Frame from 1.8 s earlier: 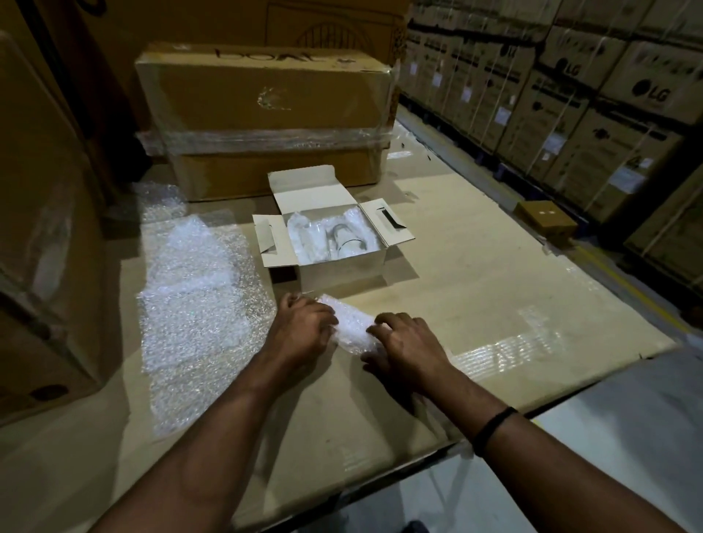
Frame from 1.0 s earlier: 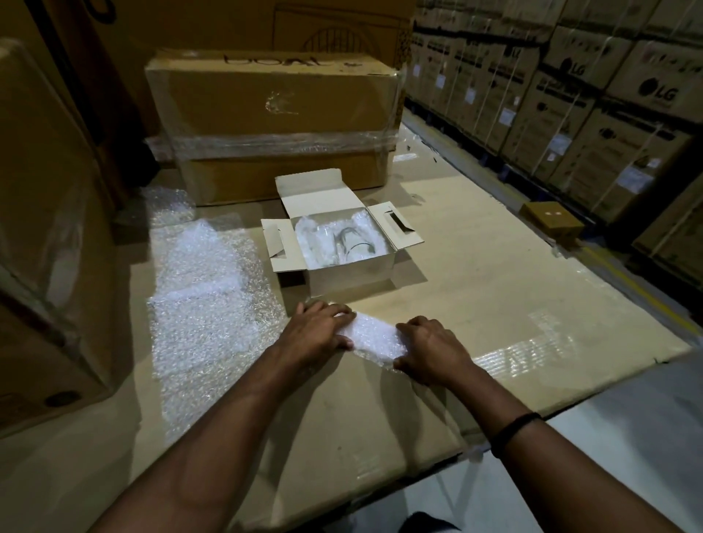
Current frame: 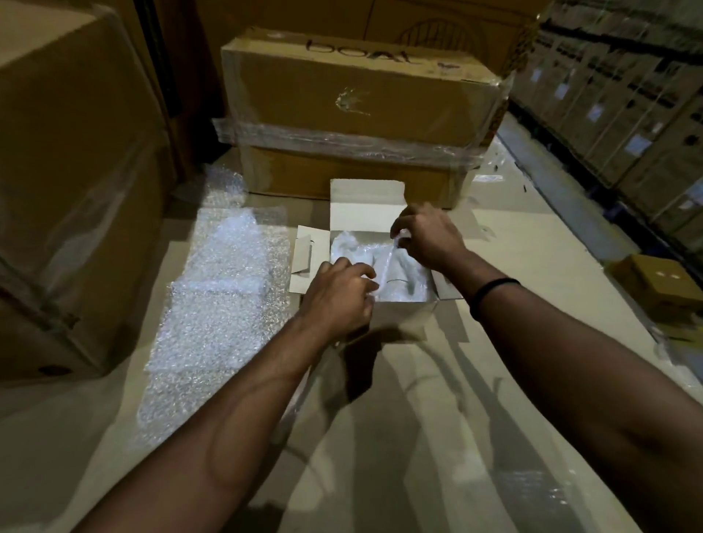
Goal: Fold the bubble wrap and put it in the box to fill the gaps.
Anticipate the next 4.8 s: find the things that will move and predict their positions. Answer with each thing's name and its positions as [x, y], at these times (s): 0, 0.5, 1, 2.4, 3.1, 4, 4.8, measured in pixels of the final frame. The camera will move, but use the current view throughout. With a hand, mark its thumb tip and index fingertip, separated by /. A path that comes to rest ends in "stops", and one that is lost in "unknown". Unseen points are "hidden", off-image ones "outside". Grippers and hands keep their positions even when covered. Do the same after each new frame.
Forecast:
left hand: [371, 292]/[378, 282] [392, 286]/[374, 285] [381, 281]/[374, 286] [403, 291]/[367, 317] [382, 278]/[371, 287] [372, 294]/[356, 232] [406, 301]/[383, 292]
right hand: [399, 242]/[392, 235] [390, 248]/[382, 247] [393, 256]/[374, 259] [400, 253]/[385, 252] [404, 249]/[383, 248] [411, 297]/[415, 265] [411, 257]/[407, 244]

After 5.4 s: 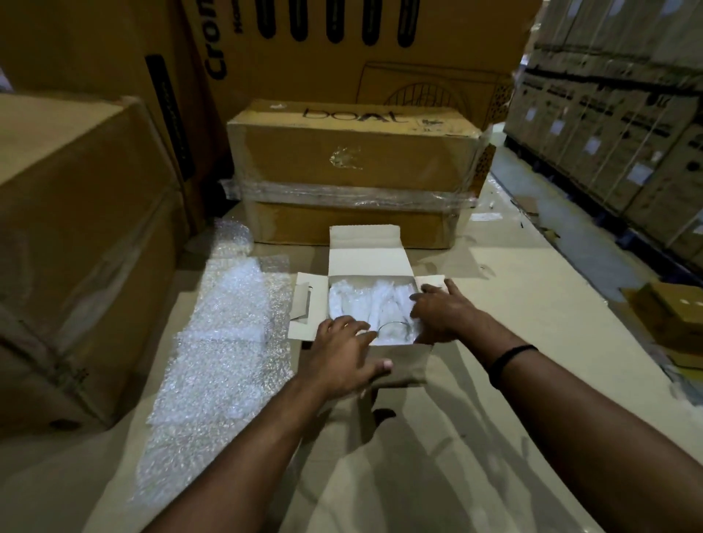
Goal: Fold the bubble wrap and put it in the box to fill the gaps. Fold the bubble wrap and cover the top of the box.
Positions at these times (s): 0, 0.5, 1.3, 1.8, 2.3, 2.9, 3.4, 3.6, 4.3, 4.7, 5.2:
bubble wrap sheet: [220, 341] [220, 347] [228, 390] [319, 435] [351, 442] [354, 428] [381, 433] [368, 441] [436, 448] [437, 439] [383, 419]
left hand: [391, 359]/[373, 338] [245, 382]/[240, 381] [258, 436]/[259, 433] [247, 373]/[252, 380] [257, 387]/[264, 392] [247, 397]/[248, 410] [279, 407]/[278, 414] [299, 429]/[290, 414] [384, 434]/[379, 416] [388, 410]/[387, 409] [340, 371]/[340, 390]
right hand: [414, 337]/[413, 312] [290, 413]/[302, 373] [256, 400]/[266, 401] [354, 408]/[339, 406] [451, 440]/[432, 438] [383, 448]/[382, 403] [305, 421]/[307, 400] [361, 383]/[348, 378] [525, 399]/[513, 375] [473, 428]/[510, 423] [446, 397]/[453, 401]

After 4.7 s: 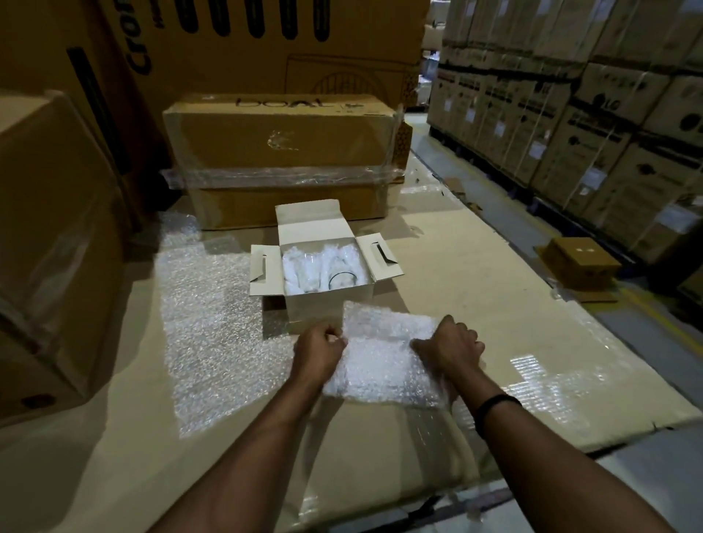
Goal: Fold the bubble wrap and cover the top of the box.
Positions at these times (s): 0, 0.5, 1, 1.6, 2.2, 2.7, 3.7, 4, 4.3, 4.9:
bubble wrap sheet: [387, 355] [341, 344] [322, 301] [325, 264] [328, 274] [330, 273] [327, 268] [328, 268] [330, 266] [324, 261]
left hand: [345, 339]/[344, 336] [300, 310]/[303, 325] [270, 278]/[256, 268] [287, 249]/[284, 244] [302, 269]/[308, 245] [304, 263]/[314, 242] [299, 263]/[290, 264] [308, 284]/[290, 270] [328, 285]/[300, 274] [306, 286]/[293, 299]
right hand: [413, 342]/[441, 334] [389, 319]/[394, 321] [374, 279]/[372, 276] [355, 250]/[355, 240] [348, 257]/[342, 252] [345, 248]/[327, 243] [353, 259]/[354, 252] [357, 275]/[360, 266] [350, 285]/[359, 264] [367, 271]/[355, 284]

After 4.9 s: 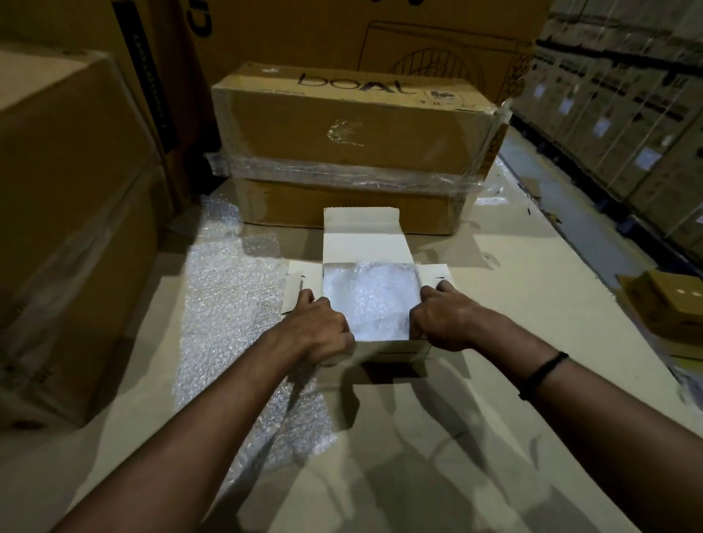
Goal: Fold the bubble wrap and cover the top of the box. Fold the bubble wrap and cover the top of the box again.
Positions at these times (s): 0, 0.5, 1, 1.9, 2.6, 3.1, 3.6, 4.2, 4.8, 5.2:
long bubble wrap sheet: [235, 330] [235, 330] [235, 330] [235, 330] [235, 330] [235, 330] [235, 330] [235, 330] [261, 350] [261, 360]
left hand: [346, 334]/[327, 349] [338, 326]/[360, 331] [364, 325]/[361, 299] [358, 331]/[366, 264] [342, 332]/[347, 292] [348, 325]/[357, 270] [361, 330]/[371, 271] [332, 317]/[332, 295] [223, 378]/[220, 368] [212, 378]/[196, 381]
right hand: [426, 323]/[408, 334] [435, 310]/[402, 313] [411, 333]/[402, 284] [410, 330]/[397, 262] [403, 336]/[371, 293] [411, 331]/[390, 270] [413, 330]/[403, 269] [417, 334]/[421, 310] [301, 412]/[321, 378] [305, 406]/[300, 409]

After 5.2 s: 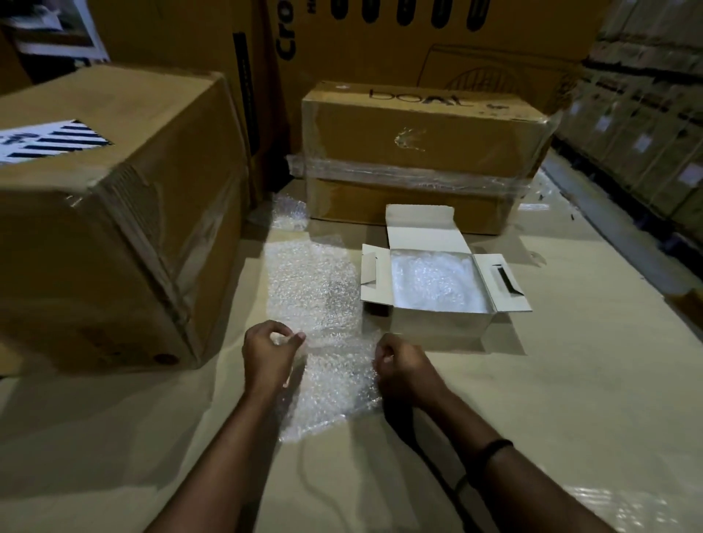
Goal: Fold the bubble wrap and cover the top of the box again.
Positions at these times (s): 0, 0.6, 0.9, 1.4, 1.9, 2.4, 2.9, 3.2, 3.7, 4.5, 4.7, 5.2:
long bubble wrap sheet: [323, 339] [365, 377] [404, 379] [408, 387] [442, 411] [472, 404] [470, 405] [470, 407] [449, 381] [438, 301] [440, 279] [434, 295]
left hand: [302, 336]/[292, 336] [311, 317]/[310, 317] [328, 359]/[329, 355] [332, 372]/[322, 347] [386, 386]/[392, 390] [483, 454]/[443, 394] [423, 393]/[393, 382] [419, 379]/[408, 383] [359, 382]/[385, 356] [378, 272]/[379, 289] [382, 257]/[375, 265] [383, 275]/[379, 286]
right hand: [382, 364]/[380, 365] [471, 398]/[429, 391] [504, 371]/[492, 338] [470, 419]/[489, 379] [498, 366]/[495, 385] [507, 390]/[513, 378] [535, 399]/[561, 411] [538, 404]/[549, 409] [528, 377]/[513, 368] [503, 308]/[507, 304] [494, 276]/[502, 276] [488, 296]/[492, 299]

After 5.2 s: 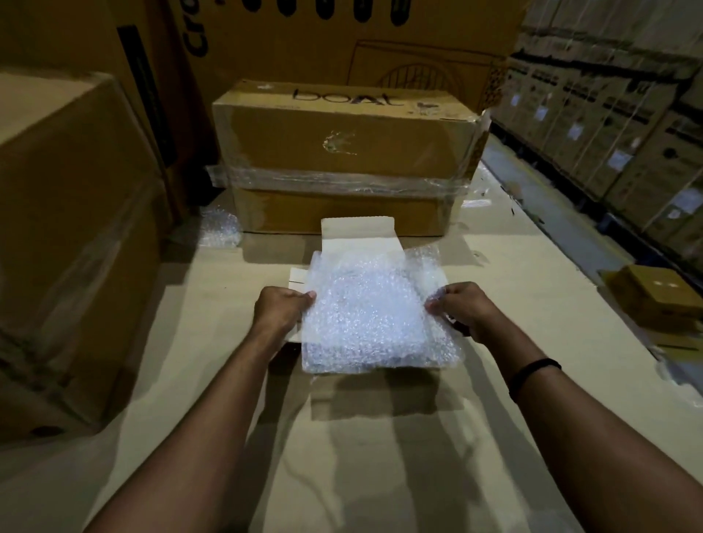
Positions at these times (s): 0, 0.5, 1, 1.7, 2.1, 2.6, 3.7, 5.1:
long bubble wrap sheet: [373, 312] [373, 314] [376, 317] [385, 295] [372, 317] [377, 331] [383, 337] [376, 333]
left hand: [316, 297]/[312, 309] [306, 287]/[301, 284] [328, 272]/[332, 263] [335, 254]/[332, 249] [331, 283]/[320, 266] [329, 300]/[345, 287] [366, 299]/[374, 289] [331, 303]/[331, 304]
right hand: [427, 310]/[432, 312] [435, 294]/[441, 299] [418, 298]/[444, 237] [414, 250]/[419, 248] [419, 280]/[423, 291] [409, 286]/[396, 271] [407, 290]/[392, 286] [403, 291]/[395, 295]

